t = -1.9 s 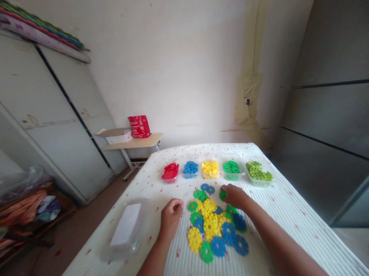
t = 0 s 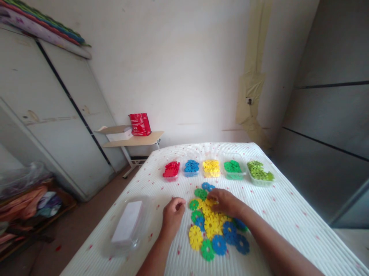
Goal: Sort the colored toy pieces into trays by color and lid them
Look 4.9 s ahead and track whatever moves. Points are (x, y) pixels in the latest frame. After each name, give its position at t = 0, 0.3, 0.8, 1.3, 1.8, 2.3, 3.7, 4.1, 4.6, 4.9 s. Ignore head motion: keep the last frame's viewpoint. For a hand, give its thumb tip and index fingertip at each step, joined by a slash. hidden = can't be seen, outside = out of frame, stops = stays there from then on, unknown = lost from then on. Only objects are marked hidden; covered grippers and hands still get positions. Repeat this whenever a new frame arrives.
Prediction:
yellow flower disc: (210, 202) (212, 198) (214, 192) (209, 197) (212, 166) hidden hidden hidden hidden hidden
green flower disc: (194, 205) (194, 205) (194, 205) (188, 205) (185, 204) stops
green flower disc: (232, 209) (232, 209) (232, 209) (232, 209) (232, 209) (232, 209) (232, 209) (234, 210) (242, 212) (256, 225)
left hand: (183, 206)/(186, 205) (184, 206)/(186, 205) (191, 214)/(196, 201) (185, 206)/(189, 208) (181, 205)/(184, 208) (181, 207)/(184, 209) (182, 206)/(183, 204) stops
right hand: (215, 207)/(208, 203) (214, 195)/(212, 201) (215, 189)/(214, 194) (211, 195)/(207, 193) (216, 171)/(212, 165) (236, 189)/(232, 190) (235, 203)/(233, 204) (239, 212)/(234, 208) (249, 218)/(244, 213) (263, 230)/(250, 223)

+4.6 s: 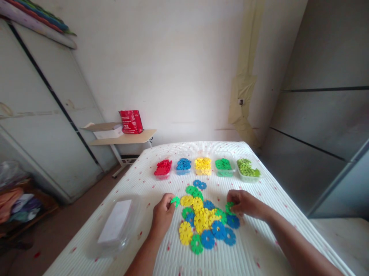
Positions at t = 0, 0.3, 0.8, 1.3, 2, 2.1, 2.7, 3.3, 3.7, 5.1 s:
green flower disc: (175, 202) (175, 201) (176, 202) (176, 202) (183, 201) (185, 202) (199, 208) hidden hidden hidden
green flower disc: (230, 207) (242, 219) (242, 229) (233, 220) (221, 200) (214, 202) (202, 207) hidden hidden hidden
pair of blue flower discs: (199, 184) (199, 184) (199, 184) (199, 184) (199, 184) (199, 184) (199, 184) (199, 184) (199, 184) (179, 203)
left hand: (174, 203)/(175, 200) (174, 203)/(175, 200) (174, 203)/(175, 200) (174, 203)/(175, 200) (180, 205)/(183, 197) (183, 206)/(185, 198) (194, 214)/(195, 199) (175, 203)/(178, 196) (186, 199)/(189, 194) (179, 201)/(185, 196)
right hand: (237, 212)/(232, 208) (248, 222)/(237, 217) (249, 232)/(236, 232) (240, 225)/(229, 216) (225, 203)/(224, 204) (218, 205)/(216, 205) (206, 212)/(202, 209) (224, 164)/(223, 163) (229, 191)/(229, 197) (229, 191)/(229, 195)

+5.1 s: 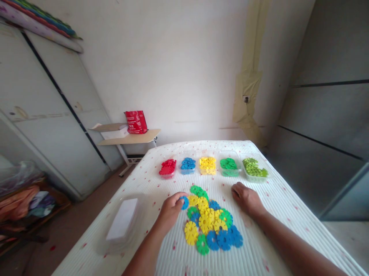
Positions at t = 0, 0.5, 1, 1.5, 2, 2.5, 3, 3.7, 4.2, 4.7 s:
pair of blue flower discs: (184, 202) (192, 217) (190, 218) (188, 210) (185, 195) hidden hidden hidden hidden hidden
blue flower disc: (195, 219) (196, 221) (195, 222) (190, 212) (187, 196) hidden hidden hidden hidden hidden
green flower disc: hidden hidden hidden hidden hidden hidden (203, 197) (203, 197) (202, 199) (206, 185)
left hand: (184, 201)/(190, 195) (191, 221)/(197, 210) (190, 222)/(193, 216) (188, 207)/(188, 204) (185, 191)/(185, 188) (183, 172)/(181, 167) (178, 202)/(180, 199) stops
right hand: (234, 191)/(234, 195) (234, 191)/(235, 196) (234, 191)/(235, 196) (234, 191)/(234, 196) (235, 191)/(234, 196) (235, 191)/(234, 195) (235, 191)/(234, 195) (203, 196)/(206, 192) (206, 202)/(206, 198) (208, 188)/(206, 185)

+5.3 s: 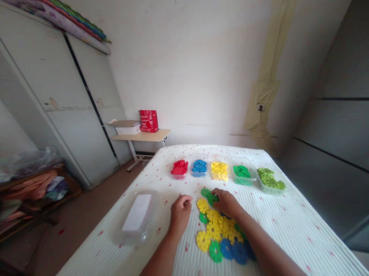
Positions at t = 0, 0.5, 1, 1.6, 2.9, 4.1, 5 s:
green flower disc: (214, 199) (228, 185) hidden hidden hidden hidden hidden
blue flower disc: (226, 213) (226, 213) (226, 213) (226, 213) (227, 212) (226, 211) (222, 206)
left hand: (189, 202)/(192, 200) (190, 202)/(192, 200) (189, 203)/(192, 200) (194, 205)/(198, 202) (213, 225)/(219, 212) (213, 224)/(219, 214) (208, 214)/(214, 208)
right hand: (218, 204)/(212, 195) (230, 189)/(228, 187) (247, 184)/(243, 183) (240, 224)/(234, 222) (232, 219)/(230, 212) (228, 219)/(226, 213) (229, 209)/(225, 210)

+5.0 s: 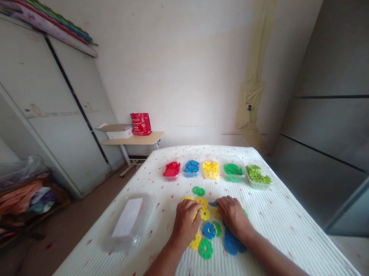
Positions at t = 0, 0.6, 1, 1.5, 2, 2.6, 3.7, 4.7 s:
blue flower disc: (213, 204) (197, 192) hidden hidden hidden hidden hidden hidden
yellow flower disc: hidden hidden (226, 206) (227, 206) (228, 199) (238, 208) (220, 209) (215, 163)
yellow flower disc: hidden (218, 212) (218, 212) (218, 212) (218, 212) (218, 212) (218, 212) (214, 164)
left hand: (199, 213)/(204, 207) (195, 193)/(196, 195) (190, 166)/(187, 162) (178, 203)/(180, 204) stops
right hand: (219, 207)/(215, 208) (221, 204)/(217, 199) (228, 201)/(222, 200) (231, 205)/(225, 199) (229, 199)/(228, 199) (245, 211)/(235, 204) (222, 212)/(215, 206) (215, 168)/(214, 163)

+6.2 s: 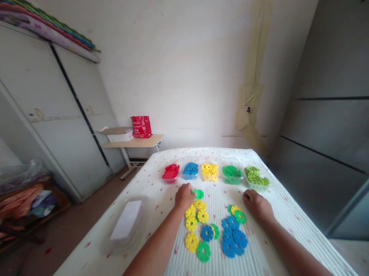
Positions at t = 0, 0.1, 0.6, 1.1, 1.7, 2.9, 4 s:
pair of green flower discs: (198, 194) (197, 194) (200, 193) (226, 207) (239, 214) (216, 213) hidden
green flower disc: (240, 217) (240, 217) (240, 217) (240, 217) (241, 220) (217, 215) hidden
left hand: (192, 194)/(192, 192) (191, 193)/(192, 192) (197, 195)/(201, 193) (221, 208)/(228, 195) (236, 218)/(240, 213) (206, 216)/(206, 210) (183, 219)/(192, 209)
right hand: (246, 197)/(245, 199) (246, 196)/(245, 200) (246, 196)/(245, 199) (245, 196)/(245, 199) (246, 196)/(245, 199) (220, 214)/(221, 213) (207, 222)/(200, 219)

